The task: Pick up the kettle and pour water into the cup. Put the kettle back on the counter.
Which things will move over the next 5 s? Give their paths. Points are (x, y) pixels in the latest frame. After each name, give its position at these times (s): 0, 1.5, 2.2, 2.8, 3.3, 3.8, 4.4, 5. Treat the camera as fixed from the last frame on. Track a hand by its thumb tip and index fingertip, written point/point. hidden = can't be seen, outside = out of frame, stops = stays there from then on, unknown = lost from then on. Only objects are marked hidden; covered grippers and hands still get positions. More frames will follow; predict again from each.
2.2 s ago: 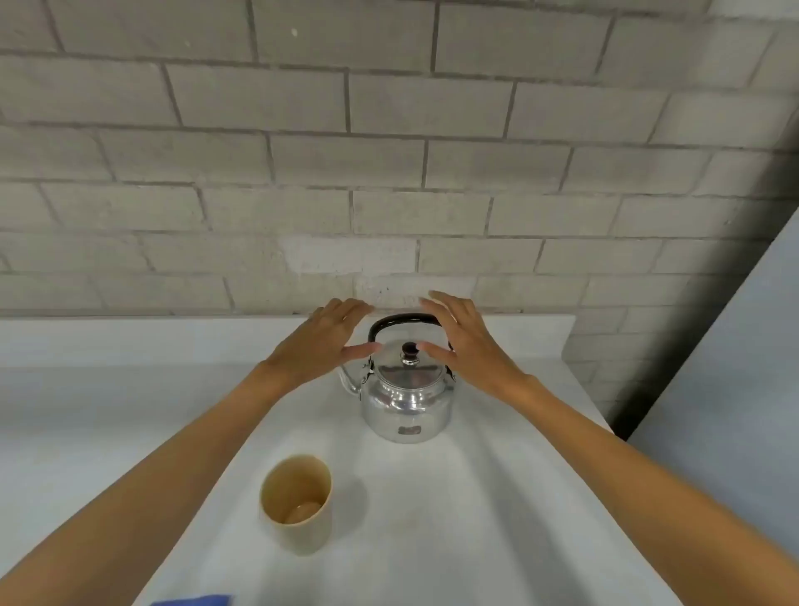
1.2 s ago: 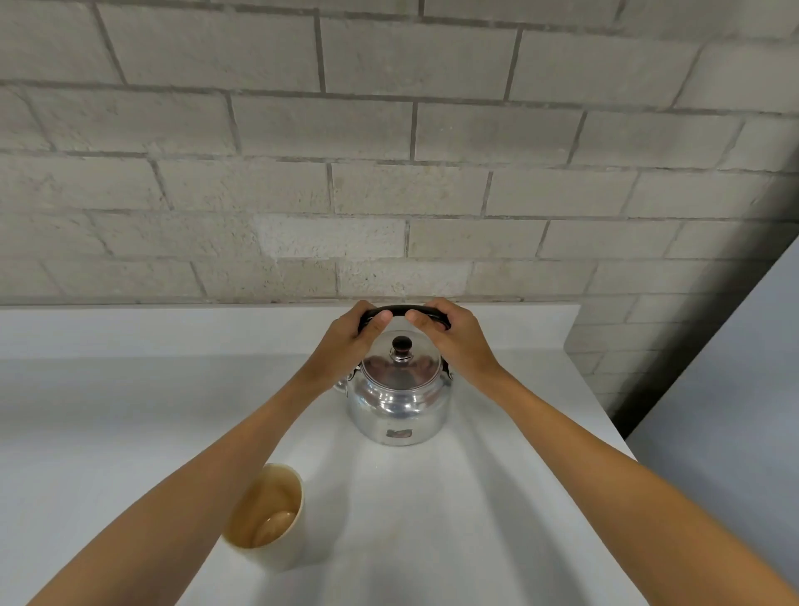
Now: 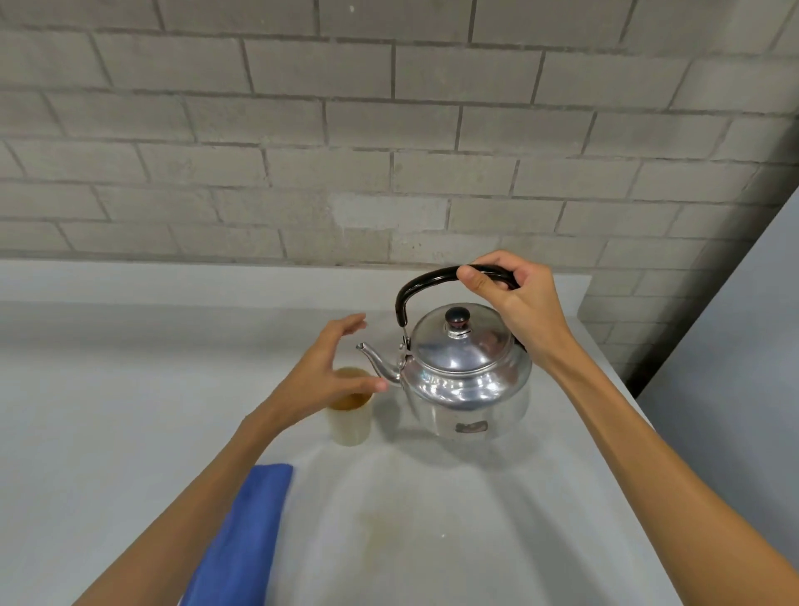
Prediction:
silver kettle with black handle: (463, 371) (483, 371) (493, 368) (496, 369) (499, 366) (495, 369) (464, 378) (448, 364)
left hand: (390, 385)/(367, 316) (362, 432)/(346, 377) (363, 432)/(347, 378) (362, 432)/(347, 378) (362, 433)/(347, 379) (363, 432)/(348, 378) (348, 404)/(327, 357) (439, 271)/(444, 274)
right hand: (460, 268)/(461, 272) (435, 279)/(441, 278) (436, 276)/(443, 275) (432, 278)/(438, 277) (429, 280)/(437, 277) (429, 282)/(435, 278) (465, 271)/(464, 274) (461, 277)/(458, 282)

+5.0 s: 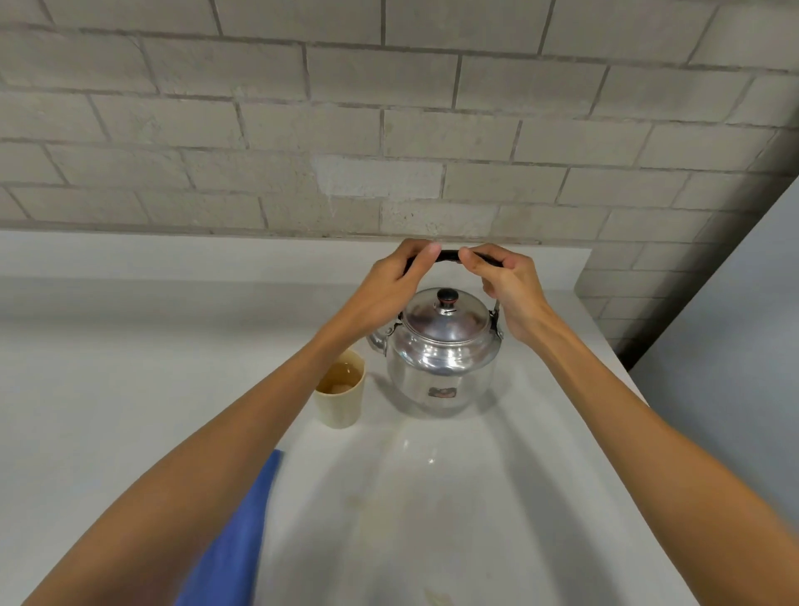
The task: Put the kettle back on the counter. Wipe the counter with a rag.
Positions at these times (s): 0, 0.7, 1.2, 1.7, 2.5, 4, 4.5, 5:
silver kettle with black handle: (443, 345) (424, 313) (425, 304) stops
folded blue rag: (235, 550) (235, 550) (235, 550) (235, 550) (235, 550) (358, 513) (358, 500) (409, 567)
left hand: (435, 245)/(440, 248) (421, 235)/(411, 257) (421, 231)/(416, 249) (412, 248)/(410, 236) (279, 428)/(295, 422) (322, 594)/(314, 594) (271, 519)/(267, 483) (290, 519)/(282, 471)
right hand: (458, 251)/(455, 257) (438, 240)/(433, 247) (438, 237)/(432, 237) (442, 232)/(442, 214) (339, 394)/(332, 394) (352, 466)/(350, 445) (330, 492)/(343, 447) (370, 573)/(366, 507)

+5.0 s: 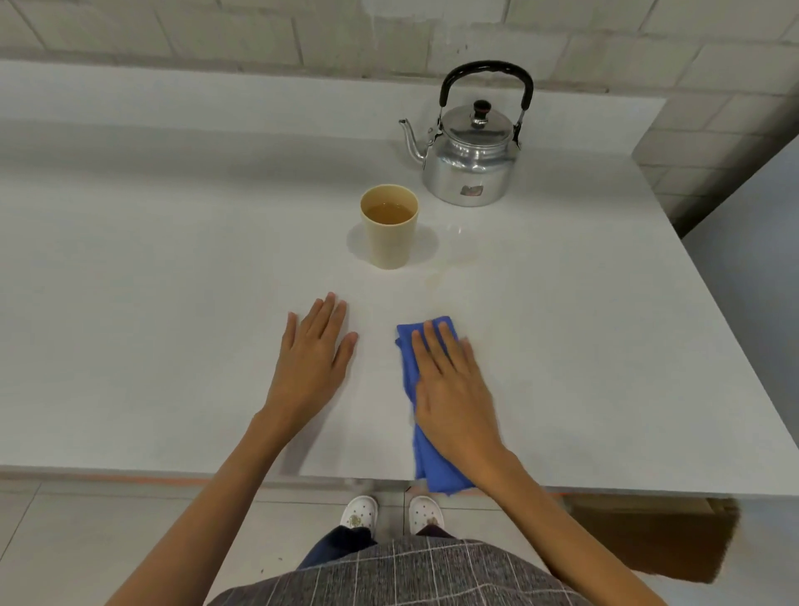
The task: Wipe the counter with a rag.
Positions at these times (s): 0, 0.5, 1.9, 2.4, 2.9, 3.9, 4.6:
folded blue rag: (436, 405) (471, 323) (471, 301) (498, 402) (427, 337) (366, 343) (298, 338)
left hand: (351, 333)/(339, 297) (351, 334)/(340, 300) (351, 336)/(341, 301) (352, 336)/(340, 301) (350, 335)/(339, 301) (302, 354)/(313, 337) (257, 376)/(252, 368)
right hand: (423, 375)/(419, 326) (453, 291)/(459, 259) (454, 276)/(455, 244) (482, 368)/(479, 324) (406, 310)/(417, 273) (346, 309)/(359, 276) (301, 293)/(293, 275)

